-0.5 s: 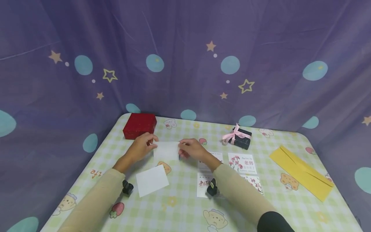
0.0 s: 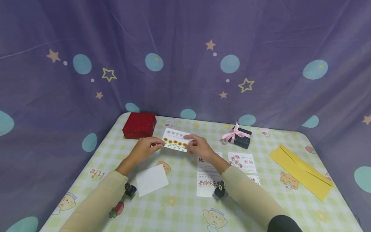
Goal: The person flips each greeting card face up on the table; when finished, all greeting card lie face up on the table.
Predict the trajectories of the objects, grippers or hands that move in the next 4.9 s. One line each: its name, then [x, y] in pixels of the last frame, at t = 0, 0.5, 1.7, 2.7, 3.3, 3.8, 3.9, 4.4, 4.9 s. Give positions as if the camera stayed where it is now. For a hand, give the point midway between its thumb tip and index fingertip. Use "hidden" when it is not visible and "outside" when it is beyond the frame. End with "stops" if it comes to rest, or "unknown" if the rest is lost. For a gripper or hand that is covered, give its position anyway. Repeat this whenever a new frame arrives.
sunflower greeting card: [176, 140] [178, 148] [181, 157] stops
left hand: [160, 145] [163, 150] [166, 161] [167, 160] [159, 158] [145, 166] [143, 168] [138, 180] [138, 182]
right hand: [180, 142] [184, 146] [185, 153] [185, 154] [181, 152] [166, 161] [162, 163] [156, 172] [157, 172]

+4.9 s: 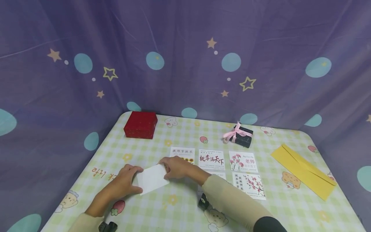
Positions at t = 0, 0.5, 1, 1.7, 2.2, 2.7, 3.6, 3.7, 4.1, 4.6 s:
white greeting card with red calligraphy: [152, 179] [153, 179] [153, 179] [153, 178] [152, 177] [156, 161] [173, 167] [175, 169] [178, 176] [178, 179]
left hand: [139, 181] [139, 181] [140, 180] [140, 180] [139, 172] [140, 172] [156, 176] [157, 177] [161, 184] [162, 188]
right hand: [158, 171] [158, 170] [158, 171] [157, 170] [155, 169] [160, 162] [179, 165] [181, 167] [184, 172] [184, 175]

